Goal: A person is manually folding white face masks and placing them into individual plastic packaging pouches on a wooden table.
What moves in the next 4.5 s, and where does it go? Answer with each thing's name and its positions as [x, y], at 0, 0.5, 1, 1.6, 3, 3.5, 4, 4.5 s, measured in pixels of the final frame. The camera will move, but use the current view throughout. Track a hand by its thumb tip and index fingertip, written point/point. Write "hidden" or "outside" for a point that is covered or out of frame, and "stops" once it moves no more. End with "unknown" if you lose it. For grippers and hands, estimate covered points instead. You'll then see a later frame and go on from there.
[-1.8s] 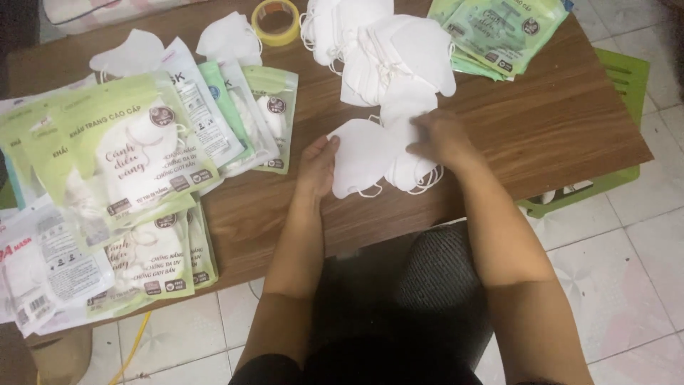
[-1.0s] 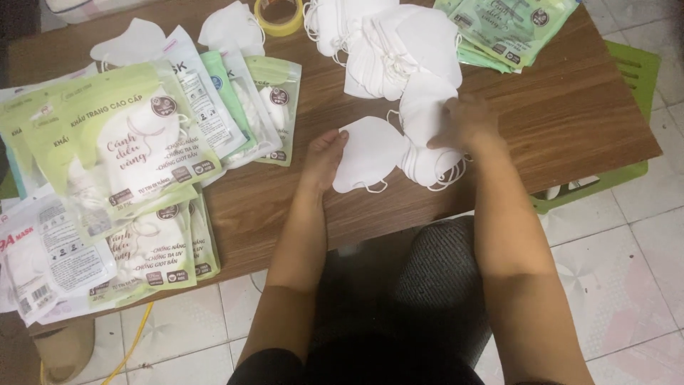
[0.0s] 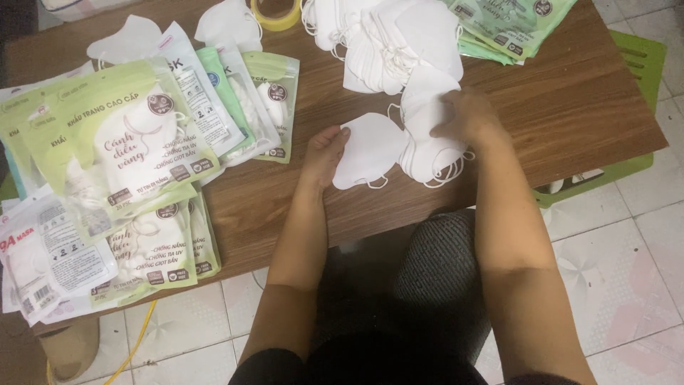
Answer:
white folded face mask: [427, 110] [428, 110] [427, 111] [385, 138] [372, 148] stops
right hand: [438, 131]/[445, 100] [434, 133]/[440, 103] [435, 132]/[439, 113] [386, 138]/[389, 119] [434, 133]/[443, 101] [432, 132]/[445, 100] [434, 130]/[442, 112] [449, 72]/[454, 67]

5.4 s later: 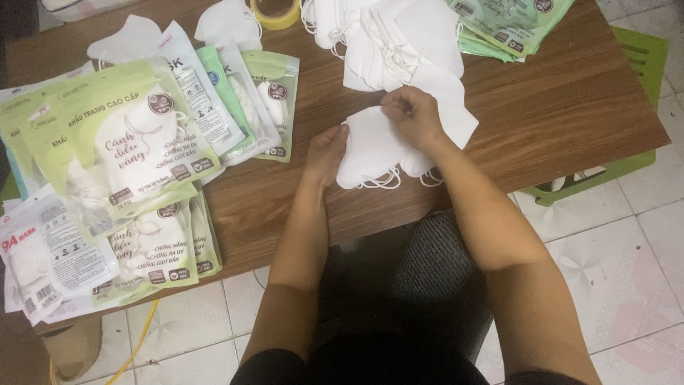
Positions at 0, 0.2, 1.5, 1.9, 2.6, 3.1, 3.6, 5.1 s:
white folded face mask: [446, 107] [446, 107] [433, 110] [435, 113] [373, 157] [373, 156] [373, 156] hidden
white folded face mask: hidden hidden hidden hidden [437, 108] [437, 108] [434, 113] [390, 144]
left hand: [347, 126]/[355, 124] [347, 126]/[355, 125] [356, 141]/[357, 130] [352, 137]/[358, 126] [360, 134]/[361, 133] [360, 132]/[359, 131] [359, 133]/[360, 131] [352, 129]/[356, 128]
right hand: [385, 107]/[383, 102] [380, 110]/[377, 105] [434, 125]/[442, 108] [429, 102]/[432, 88] [364, 148]/[372, 128] [437, 123]/[447, 95] [442, 123]/[450, 96] [391, 128]/[395, 120]

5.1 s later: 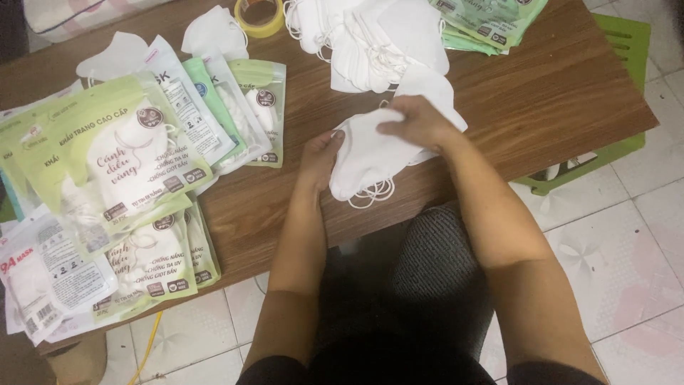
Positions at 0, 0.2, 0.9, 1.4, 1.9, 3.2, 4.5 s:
white folded face mask: [377, 145] [370, 151] [365, 155] [366, 155] hidden hidden hidden
white folded face mask: [430, 93] [430, 93] [420, 109] [419, 87] [375, 154] [368, 157] hidden
white folded face mask: hidden hidden hidden hidden [433, 96] [423, 108] [369, 157]
left hand: [342, 132]/[345, 131] [345, 131]/[349, 131] [344, 132]/[349, 131] [345, 133]/[351, 131] [344, 131]/[349, 130] [351, 143]/[348, 126] [347, 135]/[351, 133]
right hand: [379, 129]/[382, 121] [369, 135]/[373, 126] [427, 120]/[435, 93] [447, 68]/[451, 69] [378, 129]/[380, 123] [429, 114]/[439, 95] [422, 97]/[445, 76]

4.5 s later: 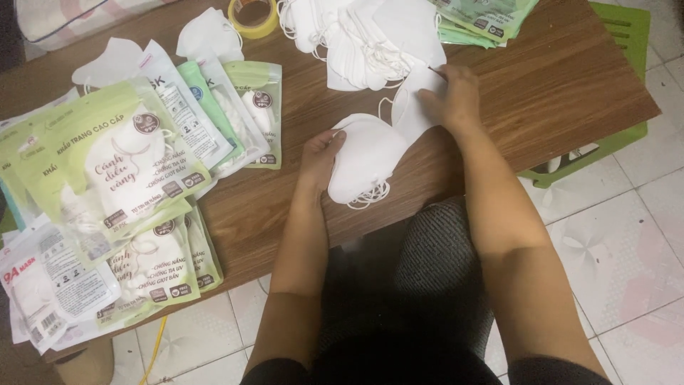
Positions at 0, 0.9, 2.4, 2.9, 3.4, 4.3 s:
white folded face mask: [418, 104] [418, 91] [372, 151] [365, 153] stops
bunch of white face masks: [402, 31] [402, 31] [402, 31] [402, 31] [394, 31] [437, 34]
right hand: [418, 92]/[440, 70] [440, 66]/[445, 66] [378, 122]/[377, 124] [382, 100]/[383, 96] [360, 43]/[390, 2] [462, 38]/[470, 11]

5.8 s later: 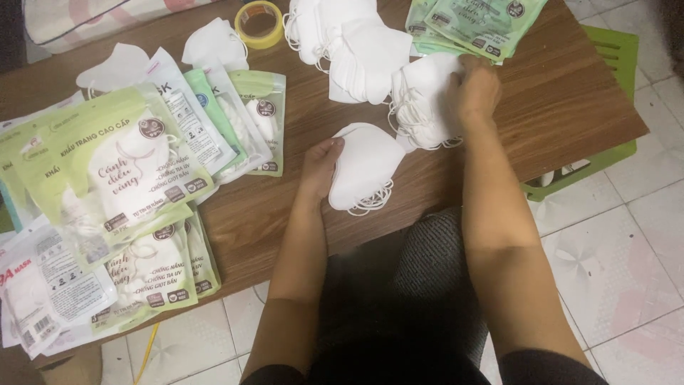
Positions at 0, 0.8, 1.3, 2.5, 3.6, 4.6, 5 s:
white folded face mask: [432, 91] [414, 90] [382, 166] [367, 163] [367, 163] hidden hidden
white folded face mask: hidden hidden [434, 93] [434, 93] [427, 95] [365, 148] [363, 153]
left hand: [342, 141]/[349, 140] [342, 141]/[348, 140] [342, 141]/[346, 140] [343, 142]/[349, 140] [343, 141]/[348, 140] [338, 138]/[343, 134] [330, 133]/[339, 131]
right hand: [459, 78]/[459, 63] [430, 81]/[421, 66] [369, 141]/[362, 131] [435, 91]/[464, 68] [449, 82]/[445, 60] [369, 123]/[367, 106] [377, 113]/[377, 112]

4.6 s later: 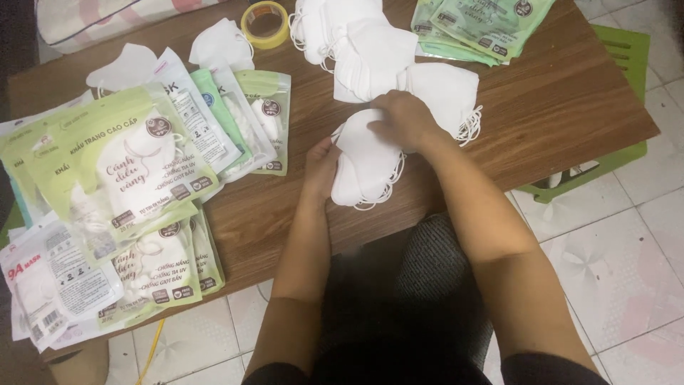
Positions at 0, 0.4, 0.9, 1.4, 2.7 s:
stack of white face masks: [363, 167] [365, 158] [346, 150] [338, 159] [355, 148]
white folded face mask: [369, 148] [366, 153] [347, 147] hidden hidden
left hand: [342, 137]/[347, 134] [334, 132]/[343, 131] [317, 132]/[322, 129] [320, 131]/[324, 120] [361, 139]/[330, 131]
right hand: [374, 123]/[371, 106] [382, 113]/[381, 112] [375, 134]/[353, 111] [353, 147]/[345, 131] [360, 167]/[361, 143]

